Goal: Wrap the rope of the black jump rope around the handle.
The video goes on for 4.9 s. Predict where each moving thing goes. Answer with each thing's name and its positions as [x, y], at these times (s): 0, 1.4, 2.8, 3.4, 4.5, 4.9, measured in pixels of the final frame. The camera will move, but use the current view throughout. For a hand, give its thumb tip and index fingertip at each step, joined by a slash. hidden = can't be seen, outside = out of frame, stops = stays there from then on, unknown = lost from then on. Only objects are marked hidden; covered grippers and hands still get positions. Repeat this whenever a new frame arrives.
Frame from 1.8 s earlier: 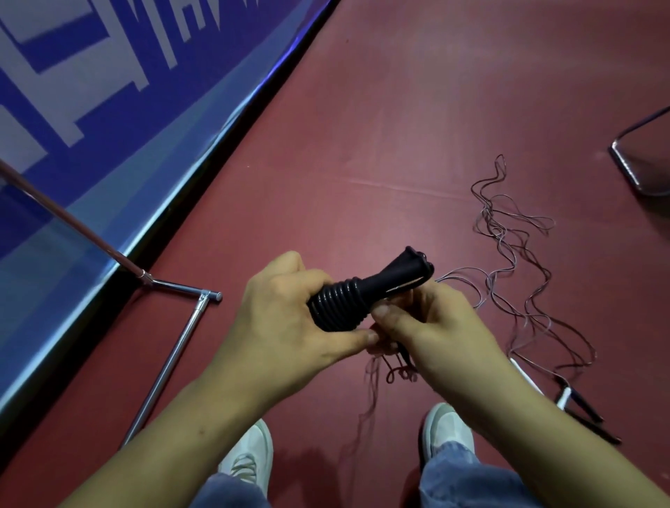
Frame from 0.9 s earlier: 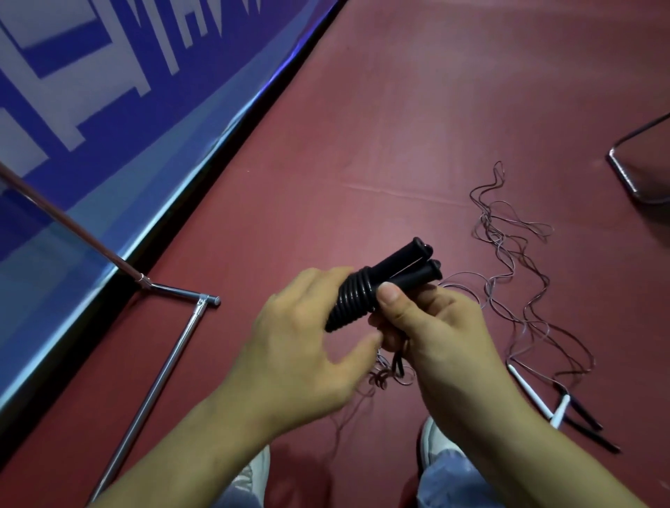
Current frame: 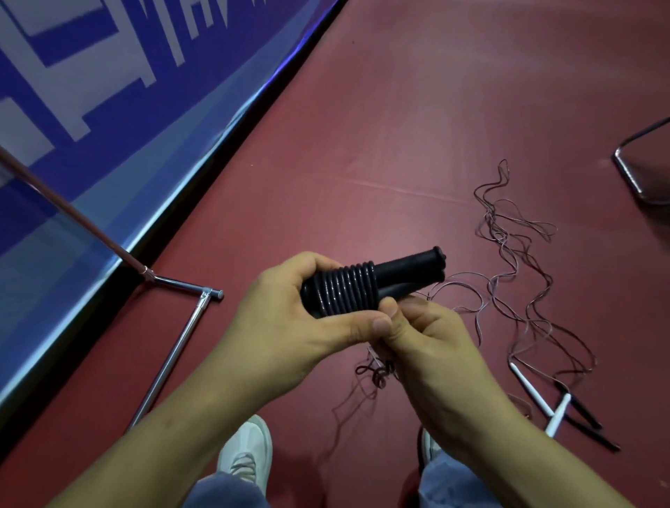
black jump rope: [361, 287] [381, 273] [377, 294] [363, 297] [316, 253] [332, 252]
left hand: [393, 328]/[356, 285] [355, 288]/[363, 255] [407, 332]/[388, 290] [370, 259]/[387, 274] [315, 207]/[328, 223] [327, 222]/[342, 232]
right hand: [379, 287]/[360, 328] [393, 269]/[383, 276] [388, 303]/[396, 318] [399, 304]/[385, 305] [384, 321]/[413, 315] [359, 280]/[369, 255]

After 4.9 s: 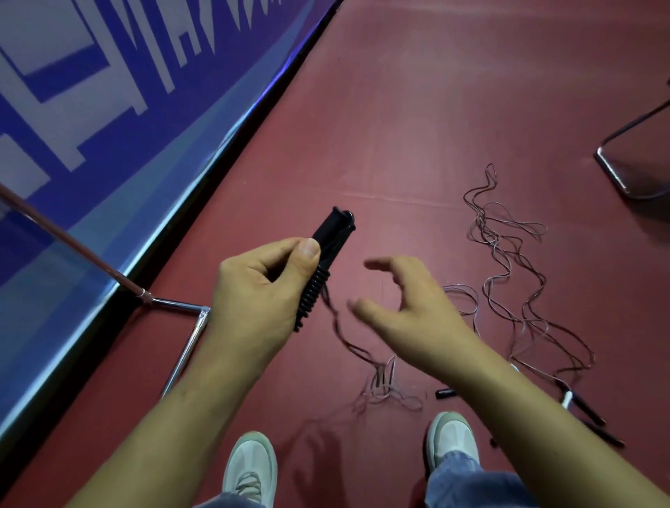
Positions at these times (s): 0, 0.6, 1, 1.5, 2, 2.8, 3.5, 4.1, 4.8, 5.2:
black jump rope: [319, 267] [364, 271] [390, 292] [390, 302] [393, 305] [388, 308] [373, 311] [365, 321] [370, 314] [370, 316]
left hand: [313, 239]/[328, 248] [352, 306]/[379, 262] [372, 295]/[382, 273] [377, 294]/[370, 287] [349, 291]/[345, 308] [358, 282]/[376, 264] [372, 286]/[365, 260] [343, 297]/[343, 279] [352, 280]/[363, 267] [358, 289]/[351, 271]
right hand: [348, 292]/[357, 267] [334, 271]/[324, 273] [358, 288]/[357, 301] [390, 259]/[361, 307] [400, 267]/[356, 313] [384, 255]/[337, 321] [344, 345]/[344, 303] [352, 312]/[331, 314] [372, 317]/[333, 335] [345, 350]/[348, 338]

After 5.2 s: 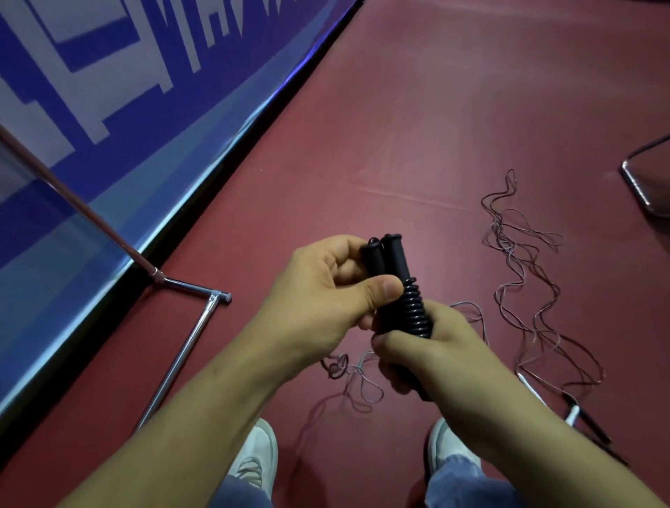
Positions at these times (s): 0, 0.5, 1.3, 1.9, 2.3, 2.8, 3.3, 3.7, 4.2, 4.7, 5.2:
black jump rope: [403, 312] [397, 311] [406, 315] [404, 310] [388, 318] [407, 308] [412, 305] [419, 307] [427, 347] [400, 304] [419, 340]
left hand: [393, 284]/[387, 265] [387, 279]/[385, 251] [384, 277]/[392, 263] [384, 279]/[400, 267] [381, 279]/[374, 274] [376, 275]/[378, 268] [372, 272]/[375, 290] [387, 274]/[392, 272] [403, 302]/[430, 265] [400, 296]/[395, 269] [397, 279]/[413, 267]
right hand: [374, 344]/[379, 332] [393, 344]/[345, 340] [403, 364]/[364, 341] [359, 326]/[375, 334] [352, 341]/[359, 325] [382, 338]/[381, 320] [392, 338]/[385, 317] [395, 345]/[381, 317] [429, 400]/[383, 377] [365, 314]/[386, 297] [372, 314]/[381, 312]

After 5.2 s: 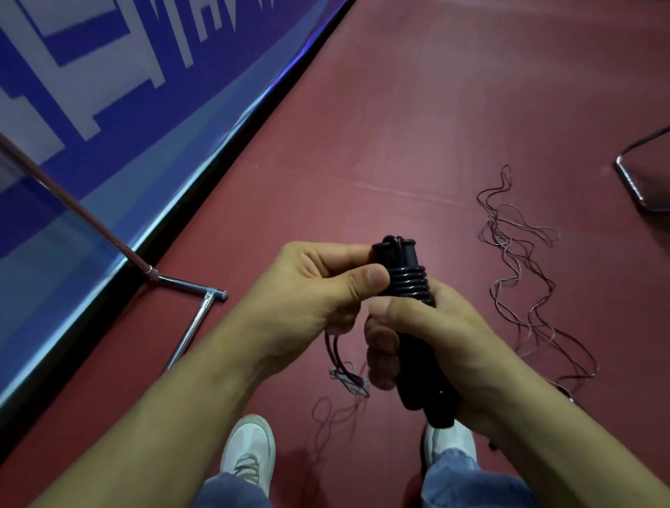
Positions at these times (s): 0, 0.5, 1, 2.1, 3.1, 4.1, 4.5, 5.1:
black jump rope: [414, 335] [409, 341] [399, 309] [395, 333] [414, 338] [482, 343] [503, 342] [505, 336]
grey jump rope with dark handles: [353, 381] [353, 381] [353, 381] [353, 381] [353, 381] [419, 353] [442, 360] [456, 343]
left hand: [391, 275]/[407, 262] [387, 285]/[401, 261] [371, 268]/[386, 251] [361, 287]/[379, 271] [377, 298]/[389, 272] [386, 296]/[389, 310] [409, 299]/[409, 317] [406, 279]/[406, 280]
right hand: [365, 310]/[375, 307] [361, 328]/[344, 332] [368, 328]/[391, 324] [384, 260]/[362, 323] [397, 269]/[379, 326] [471, 287]/[424, 314] [493, 273]/[474, 324] [512, 261]/[487, 309]

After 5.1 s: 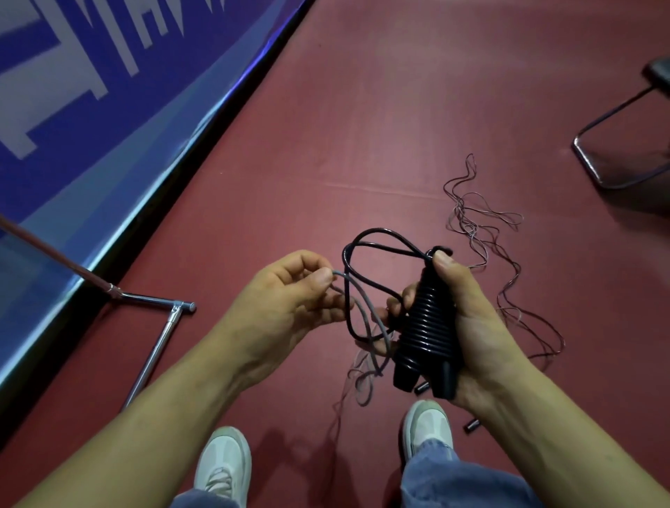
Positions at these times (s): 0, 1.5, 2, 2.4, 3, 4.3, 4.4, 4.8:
black jump rope: [427, 327] [448, 329] [450, 334] [432, 327] [455, 330] [453, 311] [453, 315] [453, 303]
grey jump rope with dark handles: [368, 340] [364, 373] [331, 325] [371, 381] [340, 351] [379, 386] [375, 369] [377, 390]
left hand: [335, 278]/[333, 280] [387, 313]/[381, 339] [176, 208]/[179, 236] [327, 321]/[373, 285] [231, 244]/[232, 251] [373, 330]/[390, 341] [331, 281]/[350, 288] [372, 329]/[404, 312]
right hand: [430, 252]/[410, 302] [459, 253]/[425, 306] [436, 270]/[423, 311] [432, 255]/[414, 298] [457, 259]/[440, 302] [468, 234]/[445, 276] [464, 240]/[447, 279] [469, 226]/[446, 270]

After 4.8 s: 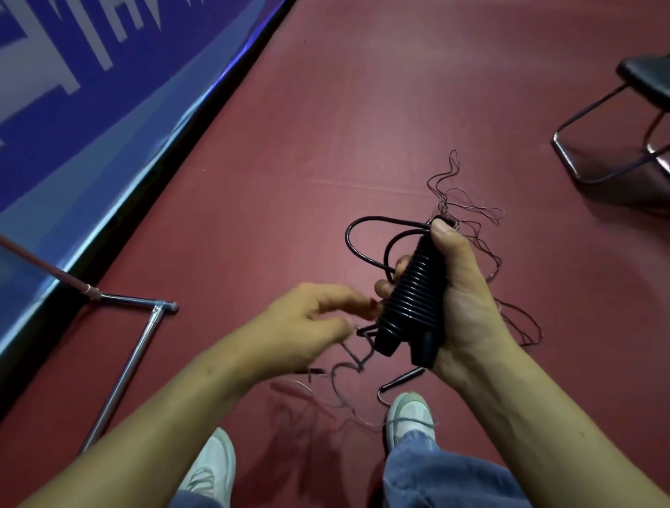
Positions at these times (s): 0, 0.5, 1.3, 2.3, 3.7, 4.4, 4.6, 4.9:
black jump rope: [417, 295] [423, 307] [406, 302] [401, 300] [369, 322] [366, 324] [364, 324] [358, 326]
grey jump rope with dark handles: [345, 382] [318, 356] [334, 380] [324, 407] [302, 410] stops
left hand: [343, 323]/[374, 305] [209, 250]/[210, 237] [289, 287]/[309, 247] [357, 295]/[352, 312] [345, 285]/[348, 285] [314, 262]/[296, 296] [314, 284]/[324, 281] [320, 280]/[325, 295]
right hand: [432, 220]/[410, 263] [436, 233]/[420, 275] [421, 228]/[403, 265] [409, 226]/[392, 266] [348, 265]/[325, 287] [338, 270]/[329, 316] [333, 267]/[335, 319] [330, 271]/[328, 314]

